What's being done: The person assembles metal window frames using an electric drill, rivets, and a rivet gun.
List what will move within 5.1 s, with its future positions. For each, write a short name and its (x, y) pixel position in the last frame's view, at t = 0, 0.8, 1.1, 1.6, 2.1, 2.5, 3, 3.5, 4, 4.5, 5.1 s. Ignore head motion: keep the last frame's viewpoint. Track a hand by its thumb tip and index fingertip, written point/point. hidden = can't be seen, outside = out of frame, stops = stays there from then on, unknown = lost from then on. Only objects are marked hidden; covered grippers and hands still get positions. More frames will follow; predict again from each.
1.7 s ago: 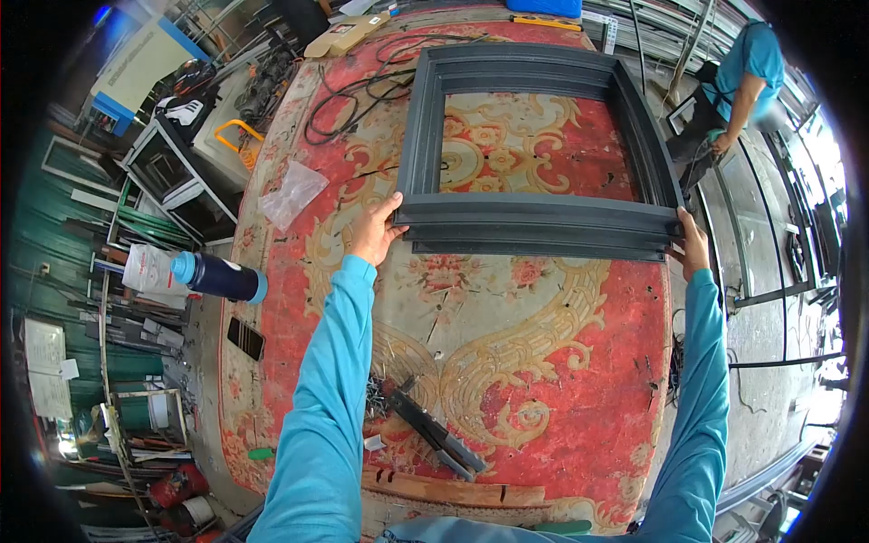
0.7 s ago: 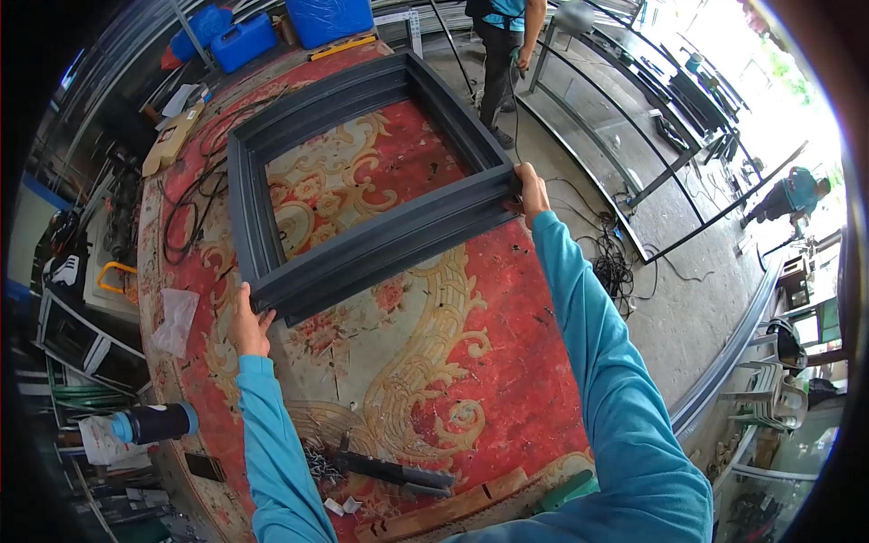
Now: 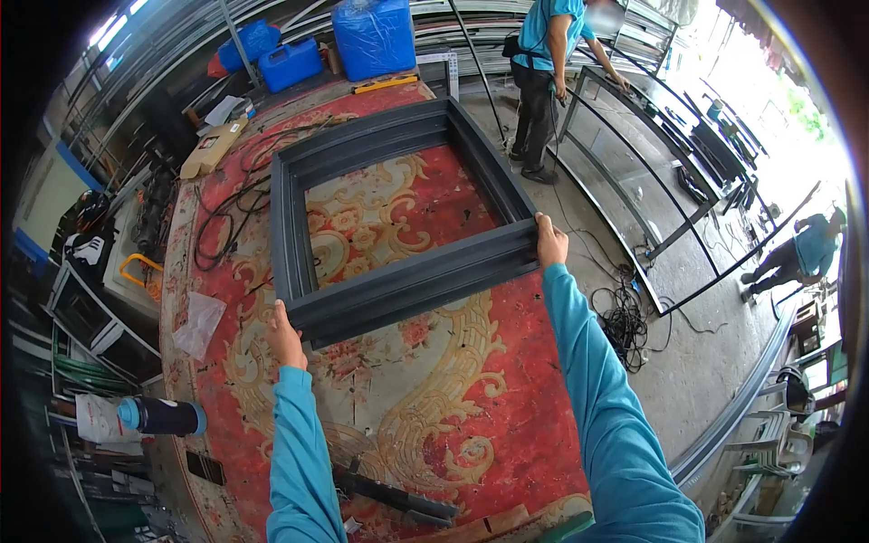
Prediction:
dark gray metal window frame: (394, 204) (386, 199) (385, 197) (388, 196) (360, 207) (355, 216) (353, 217) (363, 210) (400, 220) (400, 219) (396, 211)
left hand: (278, 301)/(287, 307) (280, 305)/(287, 308) (280, 306)/(286, 306) (288, 314)/(296, 316) (288, 315)/(295, 318) (296, 311)/(305, 317) (295, 313)/(304, 321) (297, 312)/(305, 317) (289, 317)/(291, 314) (288, 317)/(289, 315) (278, 268)/(292, 281)
right hand: (542, 215)/(539, 229) (545, 211)/(536, 227) (542, 209)/(535, 226) (542, 208)/(542, 222) (319, 263)/(317, 242) (221, 297)/(217, 271) (217, 273)/(215, 253) (275, 290)/(291, 267) (278, 312)/(301, 296) (284, 312)/(301, 293) (290, 331)/(307, 301)

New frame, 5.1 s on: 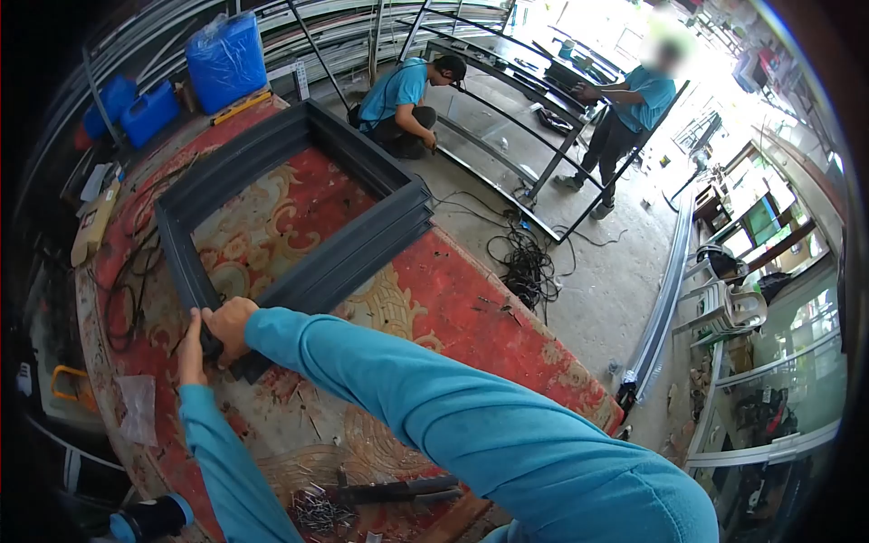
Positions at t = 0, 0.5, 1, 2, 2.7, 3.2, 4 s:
left hand: (190, 310)/(206, 322) (204, 317)/(210, 329) (195, 302)/(209, 319) (187, 310)/(203, 320) (273, 492)/(276, 484) outside/(504, 536) outside
right hand: (223, 368)/(227, 333) (223, 372)/(224, 330) (226, 364)/(233, 335) (208, 349)/(225, 323) (379, 417)/(359, 402) (596, 464)/(575, 451) outside

